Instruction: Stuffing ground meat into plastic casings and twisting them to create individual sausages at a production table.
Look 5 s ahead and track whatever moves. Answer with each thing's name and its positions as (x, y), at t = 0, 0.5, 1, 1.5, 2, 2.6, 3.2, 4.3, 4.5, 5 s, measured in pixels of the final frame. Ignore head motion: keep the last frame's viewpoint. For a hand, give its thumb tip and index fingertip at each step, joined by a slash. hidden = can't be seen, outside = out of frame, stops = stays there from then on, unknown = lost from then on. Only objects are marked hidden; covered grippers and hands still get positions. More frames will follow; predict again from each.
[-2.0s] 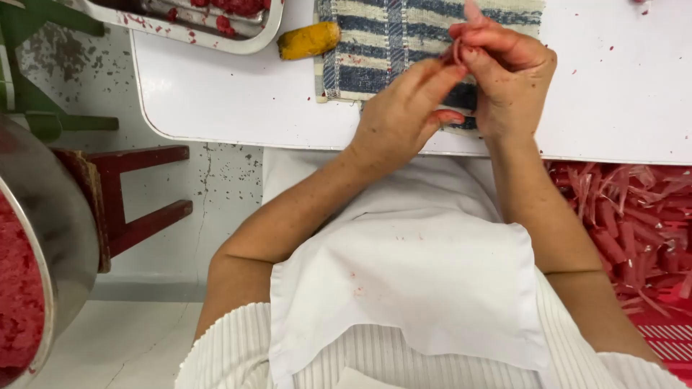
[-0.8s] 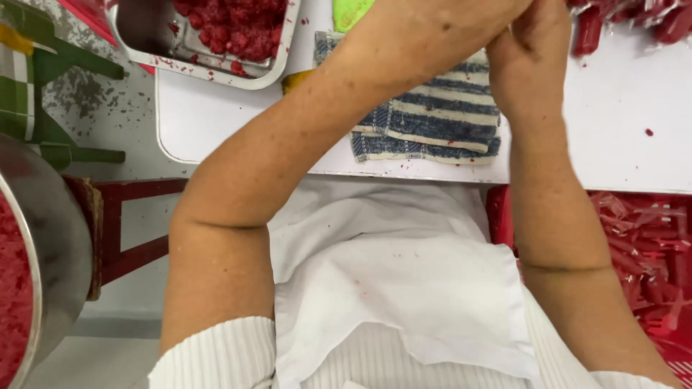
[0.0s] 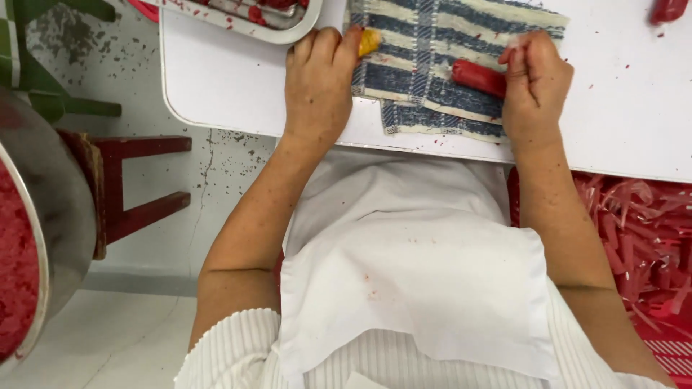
yellow-handled pricking tool: (365, 42) (447, 44) hidden hidden hidden hidden outside stops
red sausage in plastic casing: (481, 78) (490, 74) (498, 65) (439, 95) (389, 114) (289, 188) (379, 115) (454, 81) (440, 169) (446, 43)
left hand: (341, 55)/(354, 29) (416, 36)/(442, 28) (506, 82)/(493, 61) (451, 106)/(422, 113) (412, 126)/(386, 118) (306, 182)/(300, 187) (397, 118)/(390, 96) (413, 135)/(413, 152) (424, 161)/(418, 166) (484, 73)/(480, 98)
right hand: (521, 45)/(505, 63) (541, 32)/(524, 45) outside/(608, 16) (482, 72)/(477, 83) (409, 83)/(420, 102) outside/(529, 17) (426, 63)/(415, 92) (417, 142)/(411, 127) (457, 185)/(444, 183) (502, 44)/(504, 36)

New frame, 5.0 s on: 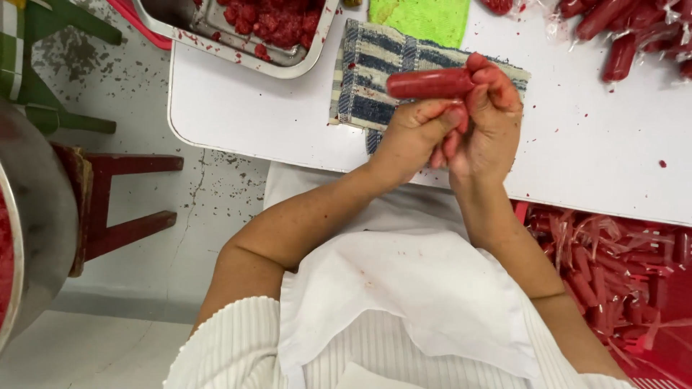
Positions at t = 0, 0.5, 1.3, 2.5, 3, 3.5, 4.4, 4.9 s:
red sausage in plastic casing: (430, 83) (451, 127) (457, 101) hidden hidden hidden hidden hidden
red sausage in plastic casing: hidden hidden hidden hidden (431, 105) (390, 146) (270, 170) (404, 140)
left hand: (463, 111)/(460, 132) (456, 123)/(441, 140) (451, 129)/(441, 95) unknown
right hand: (478, 87)/(480, 81) (465, 121)/(459, 135) (452, 105)/(472, 88) outside (525, 98)/(637, 25) (410, 122)/(427, 139) (336, 34)/outside (396, 129)/(396, 151)

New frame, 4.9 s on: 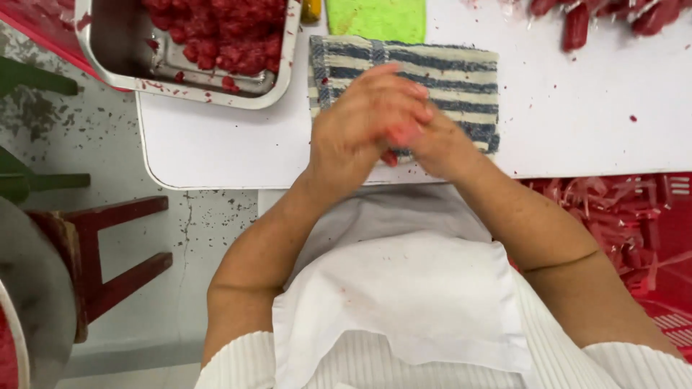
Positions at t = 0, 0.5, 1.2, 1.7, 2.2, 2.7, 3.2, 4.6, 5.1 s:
red sausage in plastic casing: (396, 146) (427, 143) (408, 142) (429, 125) (428, 111) (421, 124) (416, 110) hidden hidden
red sausage in plastic casing: hidden hidden hidden hidden hidden hidden hidden outside (475, 103)
left hand: (399, 122)/(413, 110) (334, 116)/(376, 119) (434, 143)/(437, 158) (424, 127)/(421, 143) (445, 142)/(426, 116) (431, 119)/(418, 112) (413, 126)/(395, 90) (403, 67)/(406, 38) (407, 66)/(396, 62)
right hand: (384, 136)/(388, 157) (430, 124)/(428, 134) (448, 124)/(450, 118) (441, 113)/(431, 132) (448, 126)/(434, 108) (426, 128)/(419, 120) (410, 99)/(442, 69) outside (577, 52)/(540, 68)

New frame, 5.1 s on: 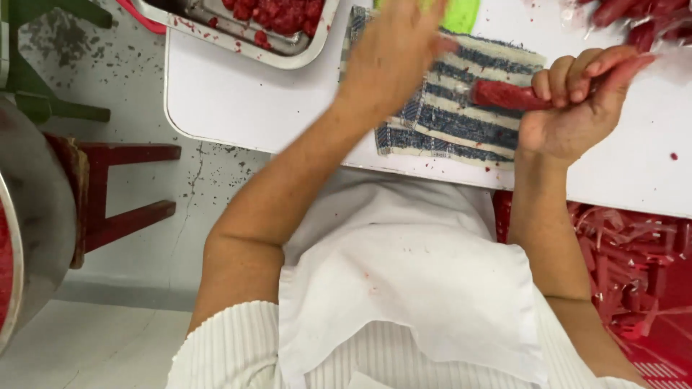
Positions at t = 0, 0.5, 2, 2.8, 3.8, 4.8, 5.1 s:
red sausage in plastic casing: (514, 96) (514, 106) (494, 115) (427, 111) (427, 125) (413, 157) (396, 104)
left hand: (449, 42)/(439, 36) (423, 17)/(437, 5) (487, 119)/(481, 104) (409, 161)/(404, 83) (509, 50)/(528, 14) (350, 131)/(404, 112) (380, 133)/(387, 155)
right hand: (642, 58)/(594, 70) (604, 60)/(566, 77) (535, 133)/(566, 67) (484, 74)/(465, 93) (446, 94)/(428, 125) (398, 116)/(428, 94) (387, 145)/(373, 141)

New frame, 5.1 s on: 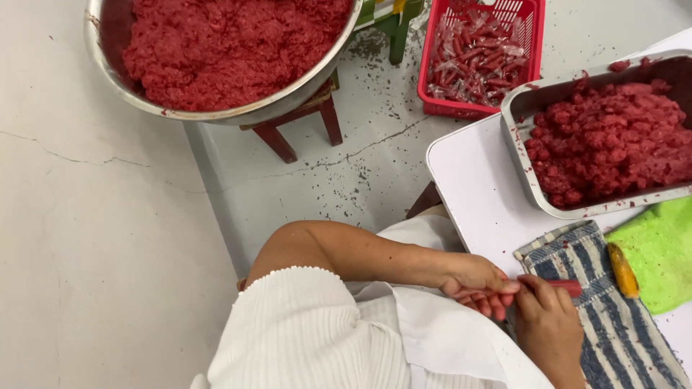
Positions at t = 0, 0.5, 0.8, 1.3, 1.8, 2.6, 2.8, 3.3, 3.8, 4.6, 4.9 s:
red sausage in plastic casing: (557, 287) (536, 372) (553, 299) (626, 297) (600, 344) (577, 332) (592, 329) (586, 339) (586, 363) outside hidden
left hand: (521, 289)/(508, 304) (565, 337)/(572, 346) (569, 306)/(573, 305) (618, 324)/(593, 331) (587, 361)/(590, 352) (567, 353)/(584, 335) (590, 346)/(626, 320) (569, 346)/(602, 330) (592, 373)/(589, 380) (600, 356)/(620, 363) (591, 324)/(599, 327)
right hand: (521, 300)/(516, 288) (551, 332)/(549, 308) (594, 311)/(607, 301) (627, 316)/(617, 332) (603, 354)/(583, 347) (581, 328)/(586, 325) (574, 330)/(606, 336) (575, 334)/(630, 364) (588, 337)/(551, 342) outside outside

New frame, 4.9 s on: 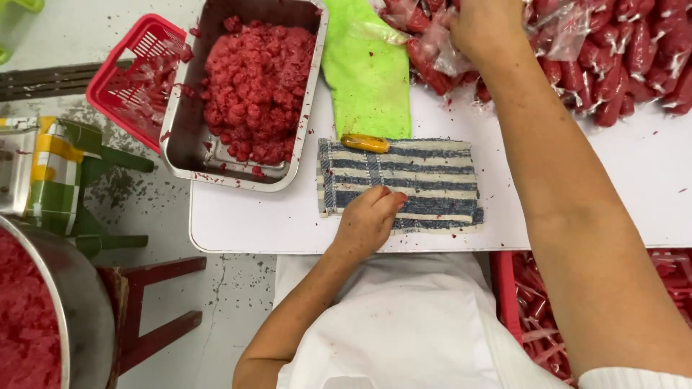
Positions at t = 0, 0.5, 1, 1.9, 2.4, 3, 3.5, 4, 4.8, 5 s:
yellow-handled pricking tool: (364, 143) (364, 143) (364, 143) (372, 149) (377, 153) (426, 183) (325, 137) stops
red sausage in plastic casing: hidden (446, 155) (409, 192) (446, 254) (459, 187) (463, 171) (419, 192) (411, 221) (373, 288) (351, 283)
left hand: (398, 203)/(403, 198) (408, 166)/(406, 135) (405, 179)/(400, 174) (403, 160)/(398, 154) (378, 162)/(377, 141) (436, 196)/(427, 173) (434, 212)/(430, 176) (422, 206)/(435, 183) (367, 308)/(371, 304) (306, 300)/(343, 275)
right hand: (450, 18)/(466, 5) (449, 141)/(445, 116) (401, 173)/(393, 176) (460, 230)/(462, 236) (490, 169)/(491, 176) (498, 160)/(501, 169) (436, 185)/(433, 194) (426, 199)/(424, 201) (401, 292)/(385, 299) (402, 258)/(386, 255)

